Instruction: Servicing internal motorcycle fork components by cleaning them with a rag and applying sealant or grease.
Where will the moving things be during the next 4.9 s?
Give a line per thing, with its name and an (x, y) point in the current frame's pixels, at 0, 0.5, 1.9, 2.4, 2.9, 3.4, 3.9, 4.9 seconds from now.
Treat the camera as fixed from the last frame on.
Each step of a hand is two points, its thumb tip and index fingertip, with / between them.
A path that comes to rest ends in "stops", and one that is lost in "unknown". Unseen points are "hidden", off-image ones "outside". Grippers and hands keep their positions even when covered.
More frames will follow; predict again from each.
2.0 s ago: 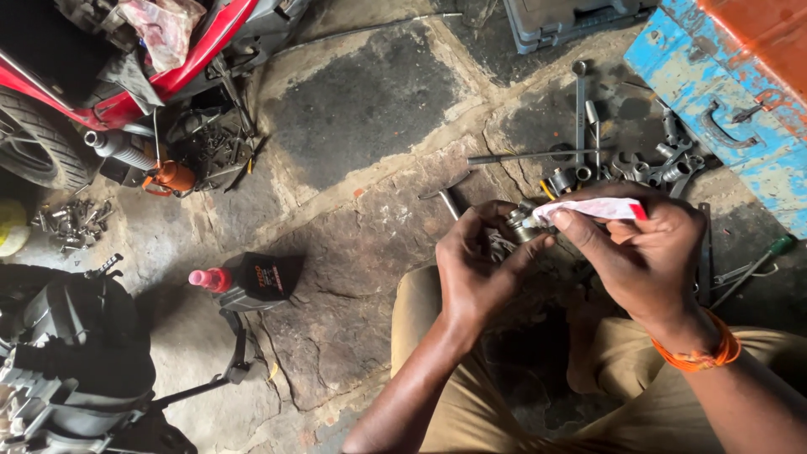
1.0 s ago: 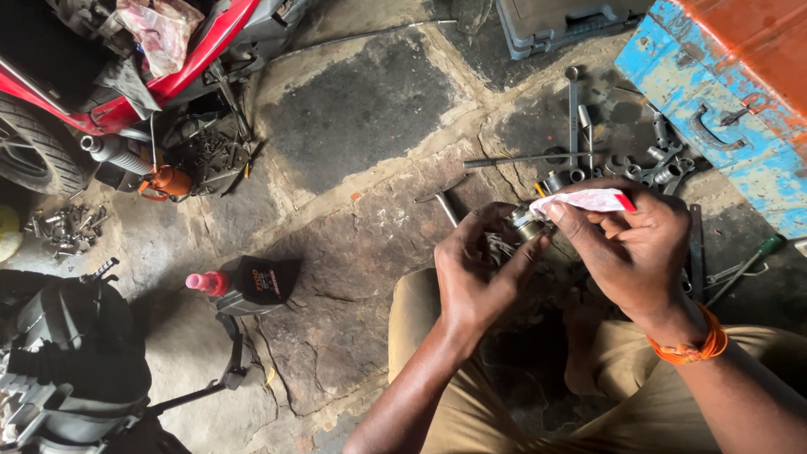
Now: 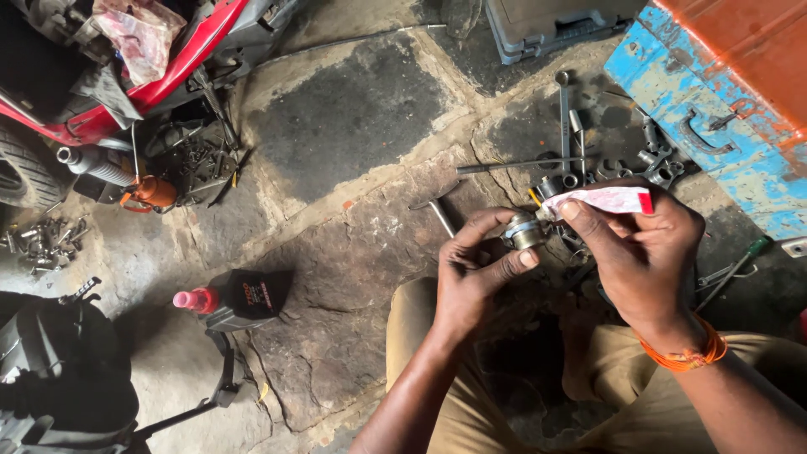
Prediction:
round metal fork cap: (525, 232) (524, 224) (550, 253) (530, 272) (521, 306) (515, 311) (503, 302) (520, 301)
white and red sealant tube: (601, 202) (608, 202) hidden (512, 265) (506, 289) (499, 292) (487, 285) (498, 285)
small white tube cap: hidden hidden hidden (557, 204) (540, 241) (536, 237) (525, 257) hidden
left hand: (536, 259)/(523, 219) (522, 248)/(523, 207) (542, 275)/(545, 233) (527, 296)/(535, 249) (509, 333)/(530, 283) (503, 338)/(529, 287) (492, 329)/(514, 278) (511, 328)/(523, 280)
right hand: (572, 209)/(574, 197) (578, 206)/(580, 201) (532, 236)/(508, 235) (575, 210)/(559, 195) (559, 246)/(543, 228) (551, 250)/(539, 239) (541, 265)/(526, 254) (528, 262)/(531, 265)

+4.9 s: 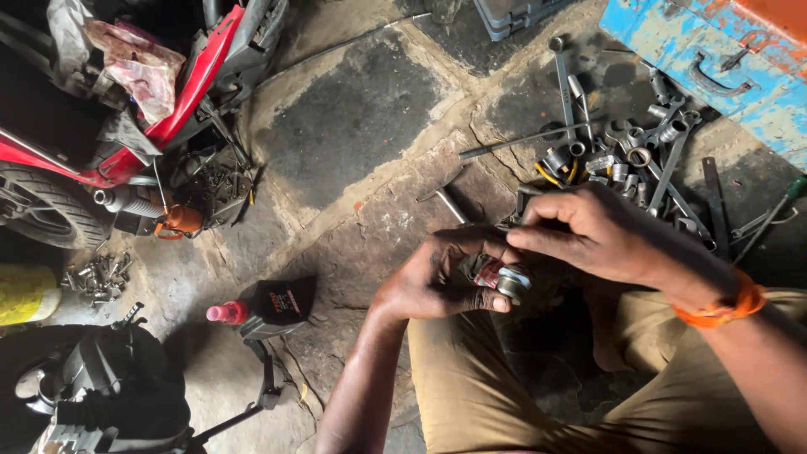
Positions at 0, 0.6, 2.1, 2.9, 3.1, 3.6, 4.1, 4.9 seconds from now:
round metal fork cap: (512, 284) (523, 256) (494, 209) (484, 205) (492, 209) (486, 204) (496, 211) (492, 208)
white and red sealant tube: (488, 270) (523, 215) (519, 179) stops
left hand: (505, 311)/(512, 262) (521, 282)/(520, 221) (509, 223)/(481, 185) (512, 234)/(476, 188) (510, 230)/(477, 188) (509, 237)/(475, 188) (511, 244)/(477, 186) (506, 226)/(468, 196)
right hand: (516, 244)/(523, 247) (534, 202)/(540, 208) (530, 236)/(509, 193) (517, 242)/(487, 209) (528, 224)/(501, 193) (511, 249)/(487, 211) (515, 227)/(509, 183) (554, 211)/(523, 194)

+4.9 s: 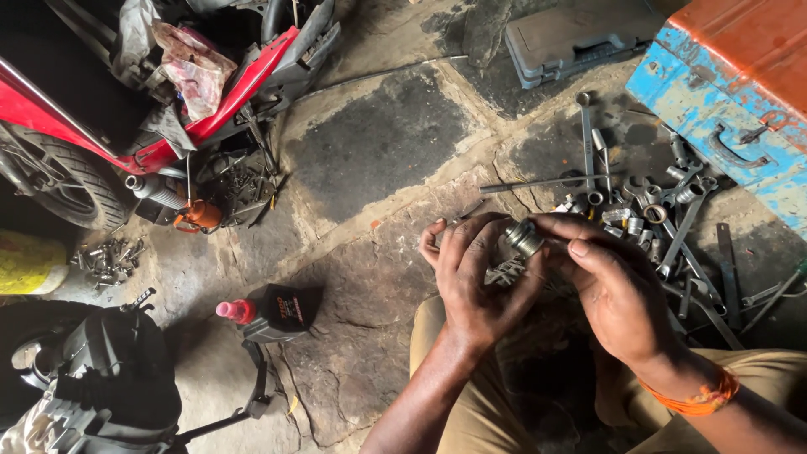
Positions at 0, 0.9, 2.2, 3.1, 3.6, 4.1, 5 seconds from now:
round metal fork cap: (525, 237) (521, 233) (533, 241) (529, 238) (531, 240) (529, 242) (538, 258)
left hand: (535, 256)/(503, 223) (529, 268)/(502, 219) (550, 274)/(512, 225) (540, 255)/(514, 221) (542, 261)/(514, 223) (538, 261)/(516, 222) (532, 274)/(542, 235)
right hand: (583, 248)/(554, 228) (533, 291)/(521, 250) (547, 259)/(560, 210) (573, 276)/(549, 224) (579, 283)/(555, 226) (563, 271)/(540, 219) (622, 290)/(554, 237)

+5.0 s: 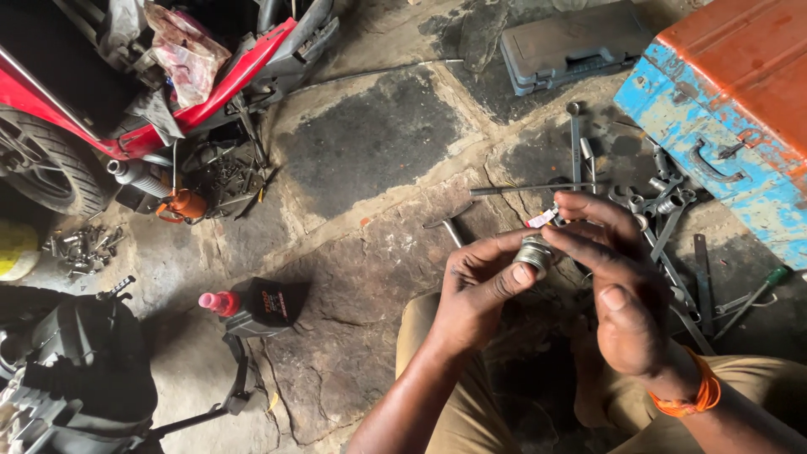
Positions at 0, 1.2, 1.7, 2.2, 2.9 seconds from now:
round metal fork cap: (533, 256) (498, 235) (499, 235) (518, 267) (519, 271)
left hand: (527, 272)/(537, 235) (469, 232)/(524, 241) (467, 233)/(517, 247) (522, 291)/(525, 252) (537, 299)/(523, 266)
right hand: (617, 285)/(551, 236) (530, 291)/(518, 230) (547, 323)/(524, 270) (613, 253)/(547, 252) (586, 286)/(534, 253)

